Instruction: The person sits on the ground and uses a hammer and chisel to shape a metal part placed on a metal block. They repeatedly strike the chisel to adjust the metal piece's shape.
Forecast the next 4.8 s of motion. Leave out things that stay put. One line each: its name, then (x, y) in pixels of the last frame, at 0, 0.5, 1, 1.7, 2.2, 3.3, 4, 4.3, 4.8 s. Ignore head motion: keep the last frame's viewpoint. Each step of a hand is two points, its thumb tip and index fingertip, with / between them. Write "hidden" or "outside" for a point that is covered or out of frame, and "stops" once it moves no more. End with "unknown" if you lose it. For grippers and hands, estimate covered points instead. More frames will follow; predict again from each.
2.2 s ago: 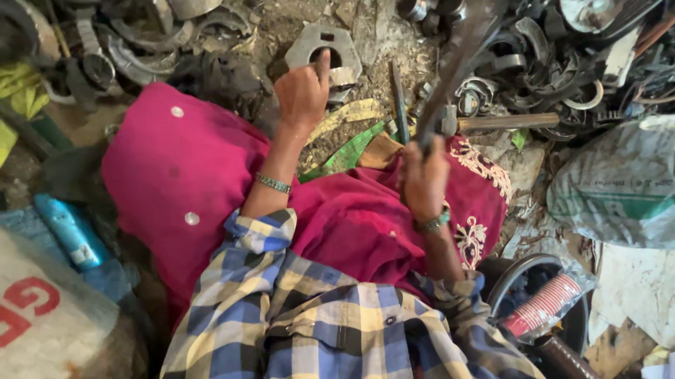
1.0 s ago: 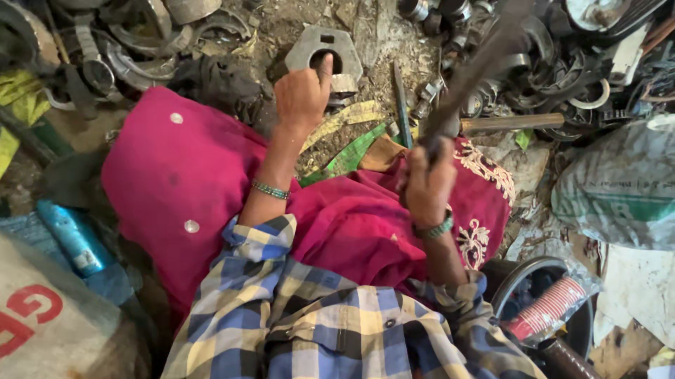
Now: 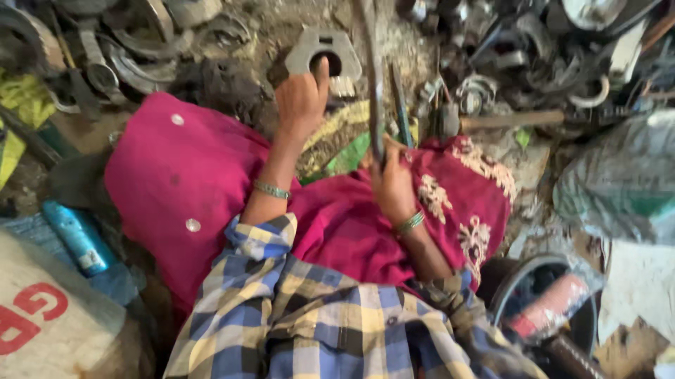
long flat metal striking bar: (376, 84) (372, 98) (356, 87) (352, 85) (368, 102) (394, 86) (361, 97) (550, 80) (444, 71)
curved metal bearing part: (335, 86) (326, 77) (333, 89) (323, 98) (331, 87) (336, 88) (325, 83) (330, 87) (331, 90)
left hand: (328, 63)/(311, 94) (310, 56)/(306, 96) (322, 65)/(314, 101) (327, 81)/(313, 102) (314, 59)/(308, 85) (315, 58)/(311, 90) (305, 56)/(302, 85) (315, 59)/(308, 94) (316, 58)/(307, 89)
right hand: (373, 157)/(382, 148) (368, 161)/(379, 155) (368, 160)/(376, 153) (357, 153)/(368, 149) (373, 160)/(384, 146) (389, 153)/(396, 152) (371, 160)/(382, 156) (443, 151)/(445, 143) (410, 149)/(411, 149)

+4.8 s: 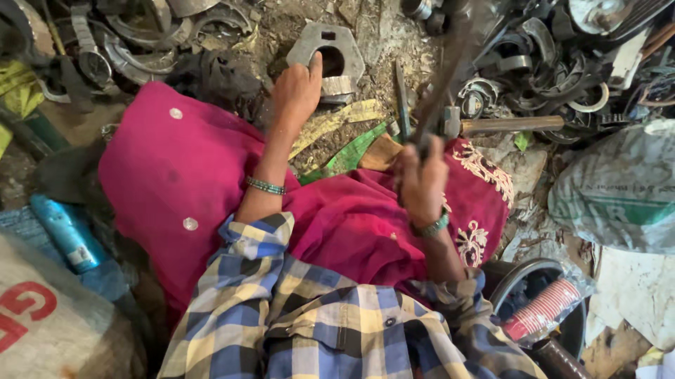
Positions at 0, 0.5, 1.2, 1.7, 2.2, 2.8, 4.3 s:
long flat metal striking bar: (448, 72) (381, 91) (378, 84) (377, 84) (396, 81) (379, 79) (480, 66)
left hand: (318, 53)/(307, 84) (306, 42)/(301, 82) (332, 105)/(319, 95) (323, 104)/(325, 97) (323, 104)/(325, 100) (326, 102)/(321, 86) (323, 84)/(330, 69)
right hand: (411, 149)/(411, 150) (369, 151)/(371, 155) (362, 151)/(367, 150) (361, 144)/(371, 143) (367, 134)/(377, 135) (361, 138)/(370, 140) (417, 133)/(416, 130)

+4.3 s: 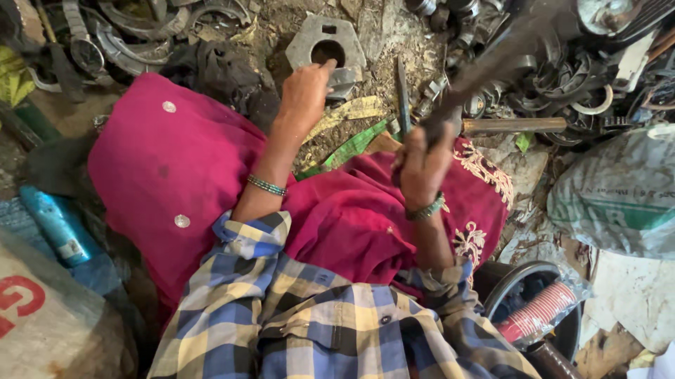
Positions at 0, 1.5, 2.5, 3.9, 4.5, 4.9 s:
long flat metal striking bar: (485, 65) (379, 87) (550, 143) (420, 60) (422, 59) (394, 76)
right hand: (418, 133)/(418, 130) (369, 146)/(380, 142) (426, 140)/(431, 128) (406, 132)/(411, 128) (395, 132)/(406, 127) (379, 142)/(386, 132)

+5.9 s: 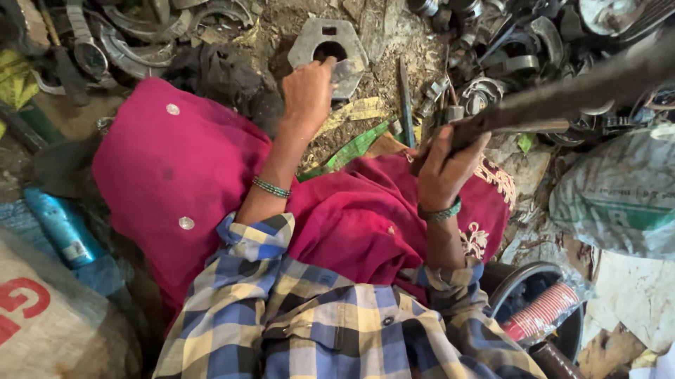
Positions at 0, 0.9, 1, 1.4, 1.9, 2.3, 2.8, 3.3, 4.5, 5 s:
long flat metal striking bar: (559, 97) (399, 65) (440, 65) (376, 79) (387, 83) (516, 77) (470, 71) (426, 76) (392, 92) (391, 91)
curved metal bearing part: (340, 72) (344, 72) (344, 71) (342, 71) (342, 73) (341, 74) (340, 72) (336, 71) (326, 61) (317, 57)
left hand: (331, 82)/(330, 64) (327, 71)/(331, 64) (326, 73)/(330, 67) (328, 81)/(329, 72) (325, 81)/(327, 75) (323, 77)/(327, 73) (321, 80)/(324, 74) (324, 89)/(321, 67) (330, 56)/(327, 51) (328, 63)/(303, 30)
right hand: (443, 136)/(450, 133) (382, 140)/(394, 135) (410, 132)/(419, 126) (380, 138)/(391, 131) (378, 140)/(388, 134) (414, 137)/(425, 129) (409, 140)/(422, 134) (393, 137)/(395, 143) (366, 142)/(373, 129) (366, 143)/(374, 128)

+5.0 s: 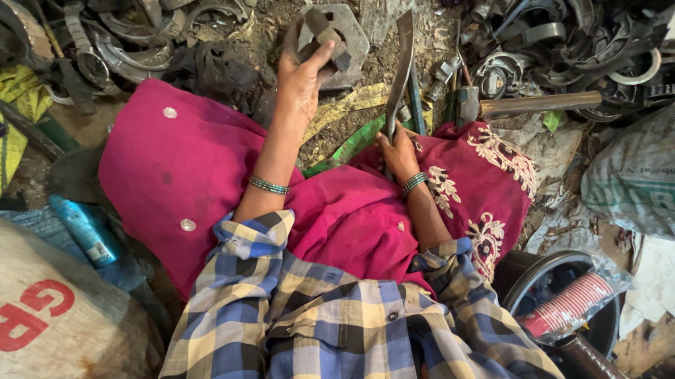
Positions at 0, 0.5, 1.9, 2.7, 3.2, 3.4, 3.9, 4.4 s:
long flat metal striking bar: (402, 74) (401, 75) (378, 76) (536, 60) (484, 48) (580, 108) (600, 120) (593, 70)
curved metal bearing part: (320, 44) (316, 64) (344, 75) (353, 63) stops
left hand: (331, 49)/(304, 16) (325, 40)/(313, 36) (341, 39)/(331, 73) (338, 35)/(329, 70) stops
right hand: (377, 130)/(386, 114) (376, 131)/(386, 112) (375, 152)/(385, 141) (431, 147)/(434, 132) (437, 139)/(434, 136) (443, 138)/(445, 129) (459, 139)/(454, 129) (475, 132)/(475, 121)

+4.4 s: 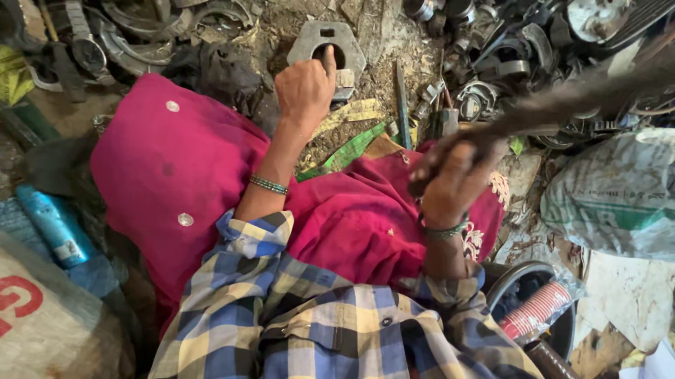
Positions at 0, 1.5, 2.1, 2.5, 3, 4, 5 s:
long flat metal striking bar: (559, 103) (386, 83) (410, 77) (362, 85) (499, 88) (563, 130) (386, 80)
left hand: (332, 52)/(318, 84) (328, 43)/(318, 78) (324, 40)/(315, 79) (327, 51)/(321, 90) (330, 48)/(317, 84) (328, 49)/(315, 85) (316, 44)/(302, 79)
right hand: (459, 150)/(458, 140) (374, 163)/(383, 157) (391, 153)/(397, 150) (377, 156)/(381, 146) (411, 141)/(418, 131) (454, 151)/(457, 138) (372, 157)/(378, 154)

